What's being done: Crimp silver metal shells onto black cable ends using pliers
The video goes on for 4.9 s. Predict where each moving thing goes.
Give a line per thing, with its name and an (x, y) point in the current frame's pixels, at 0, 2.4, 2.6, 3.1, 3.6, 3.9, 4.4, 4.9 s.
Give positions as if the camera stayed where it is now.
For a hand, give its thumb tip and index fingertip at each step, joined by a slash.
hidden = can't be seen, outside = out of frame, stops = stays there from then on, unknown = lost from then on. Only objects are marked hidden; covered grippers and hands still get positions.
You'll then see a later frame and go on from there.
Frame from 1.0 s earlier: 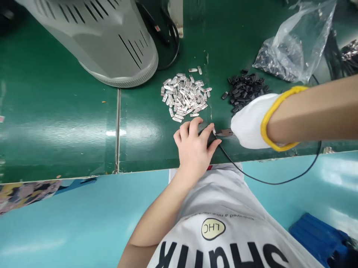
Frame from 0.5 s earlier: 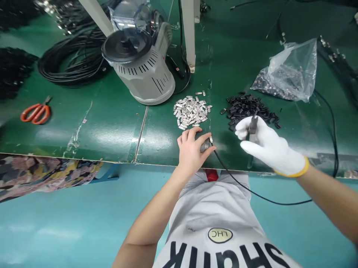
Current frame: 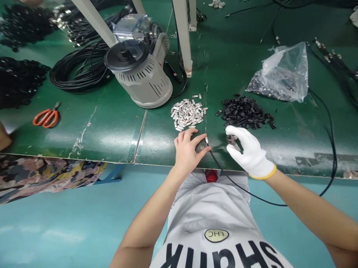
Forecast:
green-handled pliers: (233, 141) (216, 140) (216, 140) (221, 142) (238, 136) (227, 144) (215, 142) (213, 133)
black cable with silver tip: (323, 192) (272, 179) (279, 183) (292, 190) (294, 196) (290, 200) (293, 200) (337, 190)
left hand: (209, 147)/(206, 136) (208, 147)/(205, 135) (209, 147)/(205, 135) (209, 147)/(205, 136) (208, 147)/(206, 136) (209, 147)/(206, 136) (205, 139)/(205, 133) (220, 126)/(215, 128)
right hand: (230, 147)/(227, 130) (224, 151)/(222, 133) (228, 149)/(221, 130) (238, 147)/(228, 135) (245, 133)/(225, 135) (230, 150)/(218, 143) (220, 142)/(223, 146) (215, 164)/(225, 122)

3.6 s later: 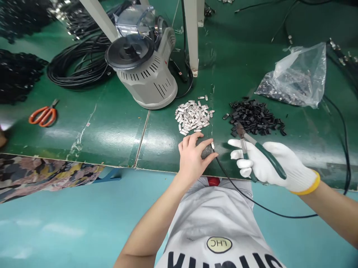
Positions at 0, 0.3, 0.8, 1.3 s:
green-handled pliers: (250, 144) (237, 154) (224, 150) (224, 142)
black cable with silver tip: (313, 216) (307, 219) (316, 223) outside
left hand: (215, 153)/(212, 141) (215, 153)/(212, 141) (214, 147)/(213, 139) (235, 137)/(226, 136)
right hand: (259, 142)/(234, 142) (242, 160)/(227, 150) (231, 151)/(231, 154) (224, 175)/(237, 130)

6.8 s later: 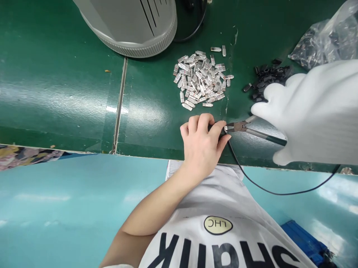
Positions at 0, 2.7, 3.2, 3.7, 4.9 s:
black cable with silver tip: (308, 191) (320, 196) (309, 191) (355, 219) outside
left hand: (226, 134)/(223, 124) (227, 134)/(223, 123) (226, 134)/(223, 123) (229, 136)/(227, 124) (247, 175)/(257, 176)

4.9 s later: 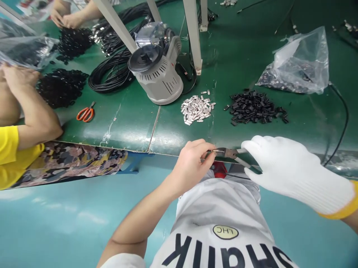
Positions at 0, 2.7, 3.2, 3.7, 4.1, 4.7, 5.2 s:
green-handled pliers: (236, 156) hidden (227, 153) (225, 151) (228, 153) (225, 151) (225, 152)
black cable with silver tip: (333, 154) hidden (312, 169) (307, 168) (310, 167) (303, 168) (308, 166)
left hand: (211, 153)/(218, 153) (204, 138)/(202, 141) (213, 136)/(209, 132) (213, 138)/(211, 138) (210, 138)/(212, 137) stops

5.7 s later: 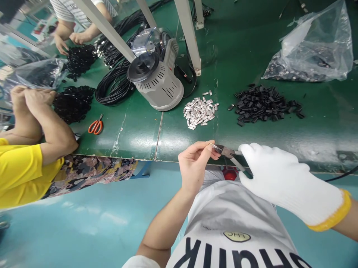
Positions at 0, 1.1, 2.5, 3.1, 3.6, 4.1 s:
right hand: (246, 170)/(253, 164) (244, 179)/(244, 170) (242, 175)/(243, 166) (240, 172)/(247, 167) (244, 168)/(245, 159) (244, 171)/(244, 160)

